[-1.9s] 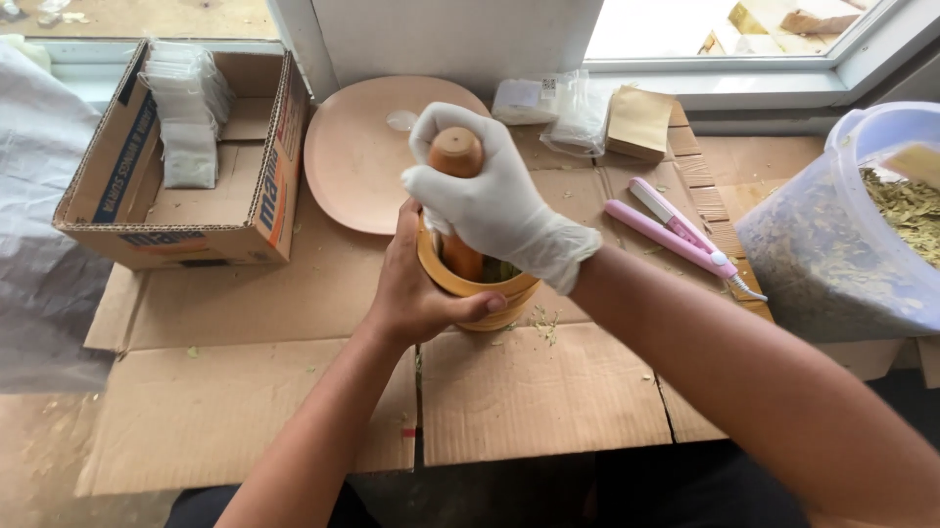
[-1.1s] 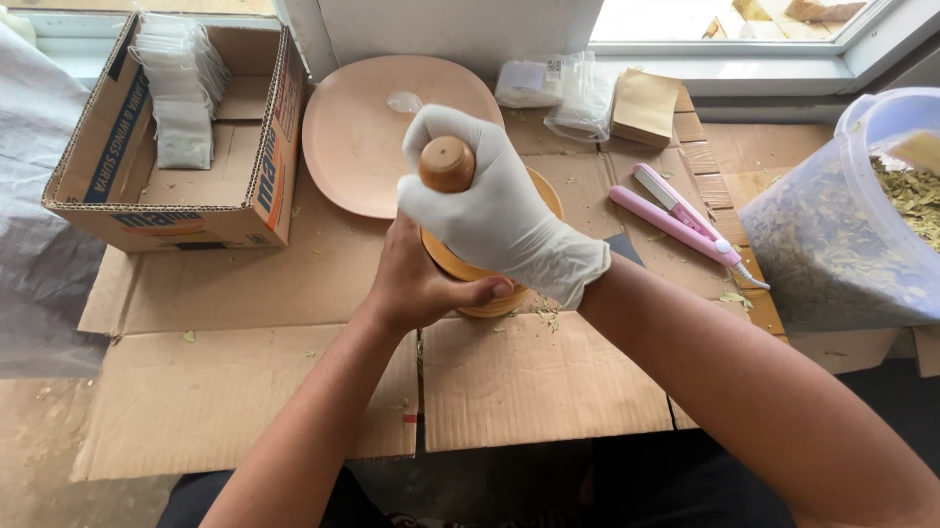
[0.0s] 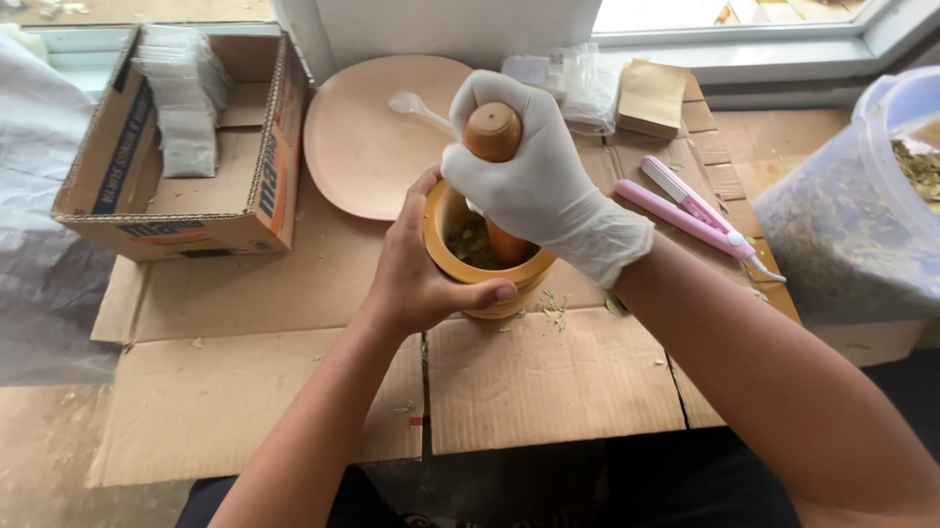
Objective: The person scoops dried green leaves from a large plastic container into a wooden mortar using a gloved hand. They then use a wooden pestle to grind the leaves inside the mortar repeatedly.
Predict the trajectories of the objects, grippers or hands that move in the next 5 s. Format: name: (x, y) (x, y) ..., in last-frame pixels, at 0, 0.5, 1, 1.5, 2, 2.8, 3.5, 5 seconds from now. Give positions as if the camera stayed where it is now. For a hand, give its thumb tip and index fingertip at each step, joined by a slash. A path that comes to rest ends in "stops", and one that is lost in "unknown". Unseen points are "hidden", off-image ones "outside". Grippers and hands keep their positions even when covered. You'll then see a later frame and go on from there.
wooden pestle: (501, 188) (480, 199) (510, 198) (470, 215) (471, 203) (501, 161) (486, 181) (497, 206)
left hand: (511, 288)/(448, 165) (513, 282)/(464, 182) (507, 288)/(444, 167) (508, 286)/(459, 185) (509, 289)/(453, 166) stops
right hand: (457, 153)/(475, 146) (410, 160)/(449, 165) (466, 121)/(486, 159) (414, 179)/(430, 206) (414, 132)/(439, 153) (471, 55)/(486, 88) (449, 103)/(468, 125) (453, 145)/(479, 164)

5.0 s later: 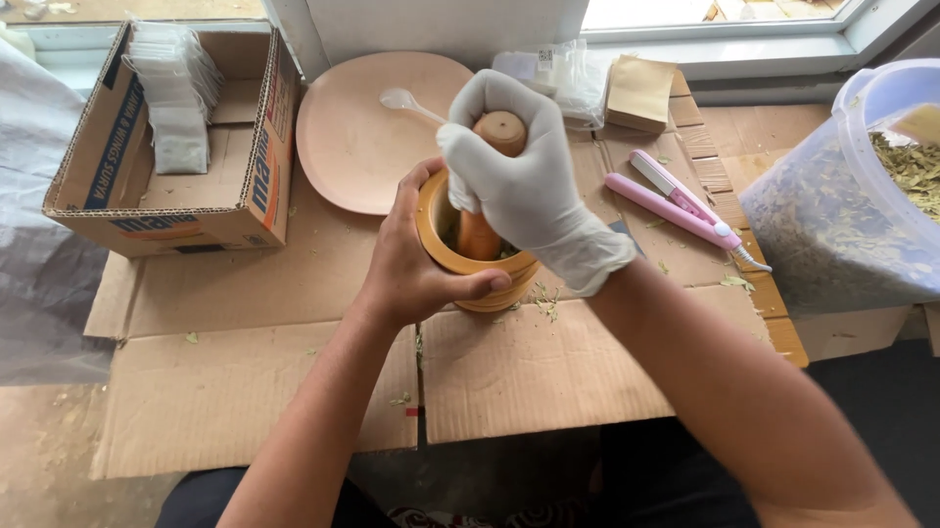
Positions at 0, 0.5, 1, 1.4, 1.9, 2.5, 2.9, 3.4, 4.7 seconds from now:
wooden pestle: (488, 191) (469, 176) (514, 166) (510, 192) (508, 200) (448, 174) (475, 164) (466, 164) (445, 168)
wooden mortar: (480, 238) (480, 237) (495, 232) (486, 229) (476, 225) (459, 227) (464, 223) (462, 223) (460, 231)
left hand: (505, 277)/(443, 160) (503, 276)/(440, 160) (513, 282)/(449, 165) (507, 288)/(434, 160) (513, 296)/(412, 171) (497, 261)/(416, 149) (497, 265)/(411, 161) stops
right hand: (443, 132)/(469, 149) (429, 105)/(451, 121) (484, 95)/(499, 113) (499, 118)/(507, 136) (482, 170)/(490, 184) (377, 140)/(409, 158) (442, 86)/(472, 114) (449, 114)/(449, 136) (385, 95)/(425, 122)

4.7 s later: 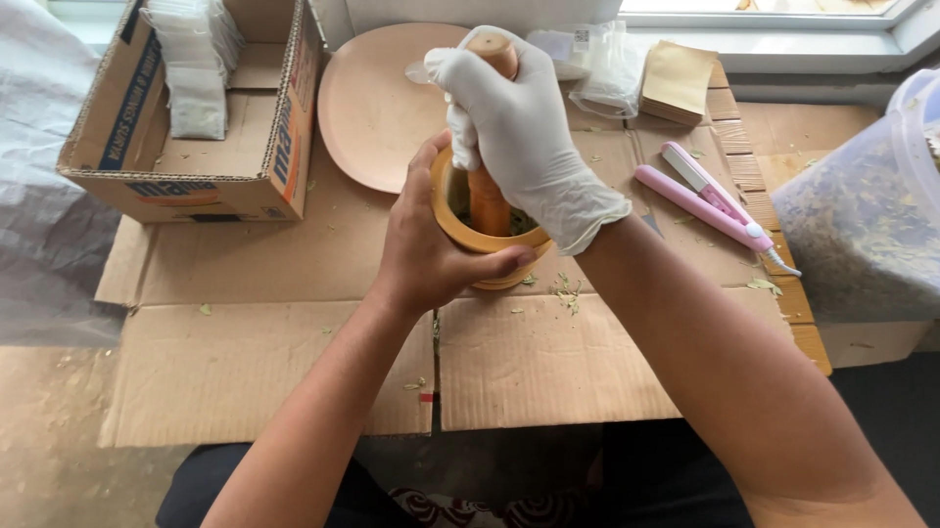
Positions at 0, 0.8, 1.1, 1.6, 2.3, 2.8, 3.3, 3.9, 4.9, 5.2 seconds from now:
wooden pestle: (489, 147) (515, 139) (499, 139) (472, 148) (506, 136) (501, 147) (532, 139) (496, 153) (500, 164) (522, 146)
left hand: (524, 252)/(444, 137) (528, 253)/(441, 136) (524, 252)/(445, 137) (528, 249)/(457, 138) (527, 253)/(444, 138) (524, 251)/(442, 137) (528, 253)/(444, 137) (530, 256)/(439, 133) (532, 246)/(467, 139) (526, 252)/(442, 136)
right hand: (433, 64)/(473, 96) (502, 44)/(521, 89) (466, 31)/(488, 84) (408, 88)/(453, 110) (497, 46)/(517, 80) (452, 76)/(482, 110) (462, 83)/(493, 110) (443, 86)/(446, 93) (451, 128)/(476, 147) (475, 74)/(494, 110)

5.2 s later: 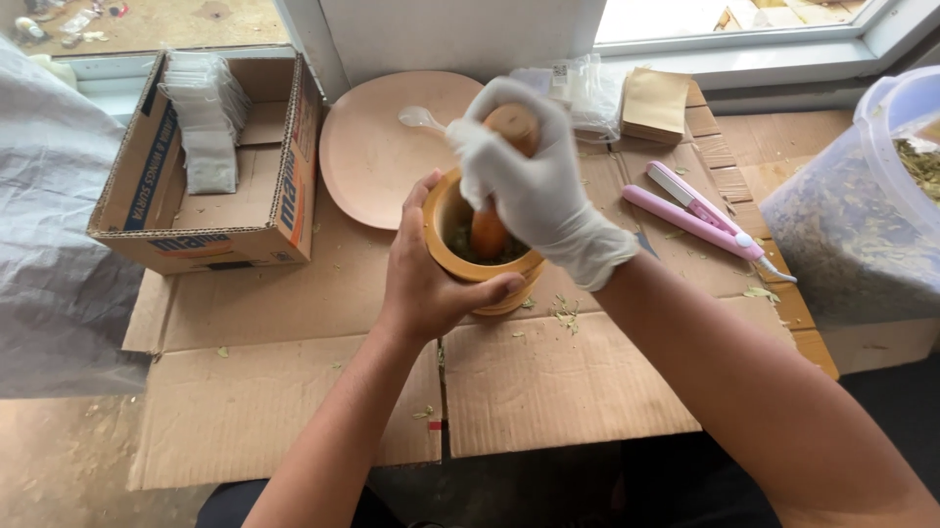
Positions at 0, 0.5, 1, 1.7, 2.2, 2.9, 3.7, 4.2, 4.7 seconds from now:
wooden pestle: (498, 186) (470, 189) (489, 176) (450, 203) (448, 202) (480, 164) (479, 174) (583, 218) (516, 205)
wooden mortar: (486, 241) (486, 244) (486, 241) (495, 239) (493, 240) (488, 238) (486, 241) (519, 270) (490, 237)
left hand: (516, 279)/(431, 177) (519, 275)/(437, 172) (514, 280)/(431, 177) (519, 277)/(447, 189) (523, 281)/(461, 196) (513, 275)/(436, 173) (513, 281)/(435, 178) (550, 354)/(459, 218) (524, 307)/(434, 184)
right hand: (450, 127)/(469, 157) (411, 139)/(445, 160) (442, 114)/(464, 139) (392, 192)/(409, 190) (398, 200)/(412, 192) (452, 73)/(473, 100) (428, 111)/(472, 131) (576, 203)/(583, 218) (487, 141)/(494, 165)

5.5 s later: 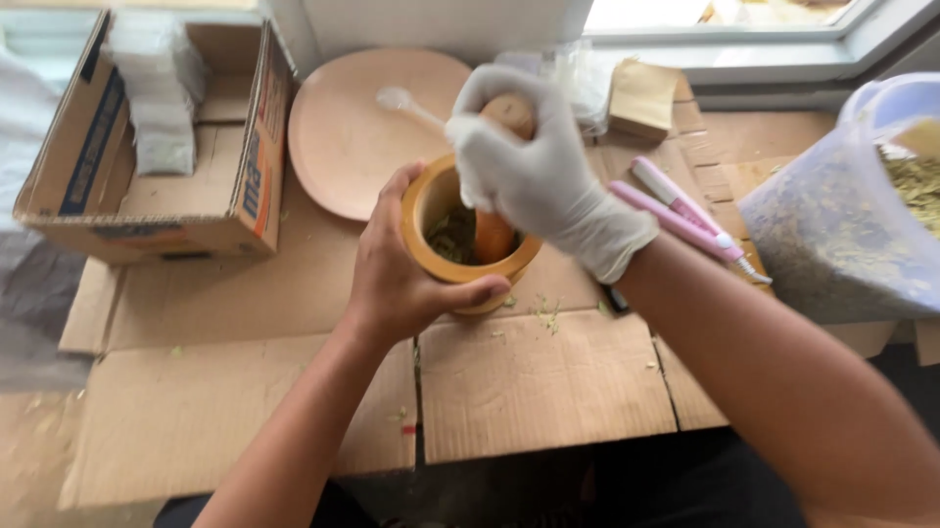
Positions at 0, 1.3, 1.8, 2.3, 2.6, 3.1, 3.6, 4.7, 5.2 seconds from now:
wooden pestle: (499, 183) (517, 188) (480, 179) (465, 177) (508, 190) (486, 181) (504, 175) (498, 189) (506, 198)
left hand: (500, 283)/(411, 167) (520, 291)/(422, 156) (513, 283)/(420, 150) (512, 286)/(418, 170) (515, 284)/(418, 157) (517, 284)/(441, 159) (518, 284)/(444, 163) (518, 284)/(447, 162) (520, 284)/(439, 162)
right hand: (455, 129)/(467, 152) (455, 145)/(488, 176) (440, 115)/(466, 140) (412, 120)/(435, 139) (472, 127)/(498, 154) (434, 134)/(458, 156) (465, 128)/(485, 152) (450, 119)/(476, 155) (436, 139)/(475, 171)

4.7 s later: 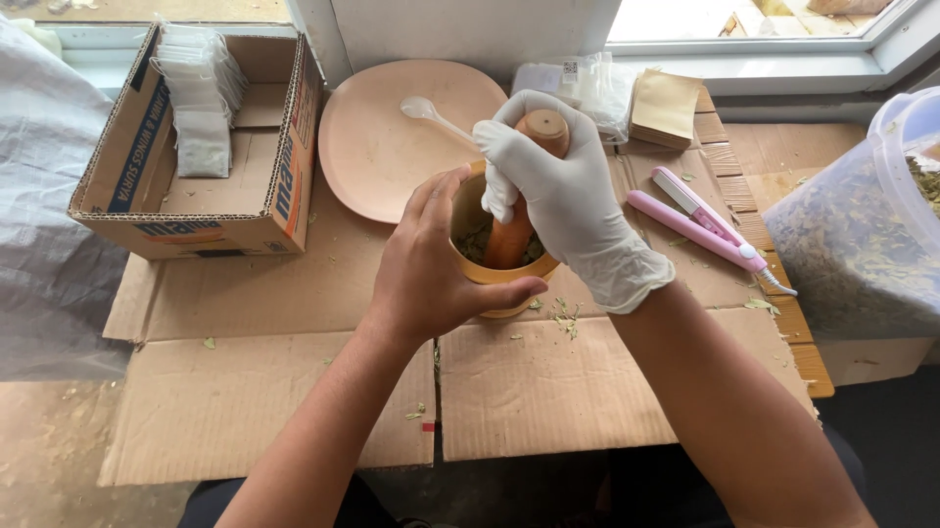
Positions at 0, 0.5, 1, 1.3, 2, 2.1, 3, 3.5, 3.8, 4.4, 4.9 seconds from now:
wooden pestle: (523, 194) (532, 202) (520, 194) (528, 190) (539, 196) (537, 196) (496, 200) (498, 203) (486, 212) (566, 181) (528, 202)
left hand: (539, 287)/(471, 168) (541, 287)/(463, 168) (539, 284)/(469, 168) (540, 289)/(469, 167) (540, 287)/(467, 170) (540, 287)/(471, 170) (540, 288)/(475, 180) (537, 290)/(482, 214) (533, 293)/(485, 204) (540, 288)/(474, 171) (539, 288)/(480, 169)
right hand: (477, 127)/(502, 161) (465, 145)/(503, 176) (500, 131)/(516, 159) (464, 131)/(496, 165) (512, 128)/(531, 151) (486, 129)/(517, 158) (439, 166)/(475, 181) (427, 169)/(454, 186) (431, 203)/(436, 195) (548, 123)/(565, 153) (485, 153)/(504, 177)

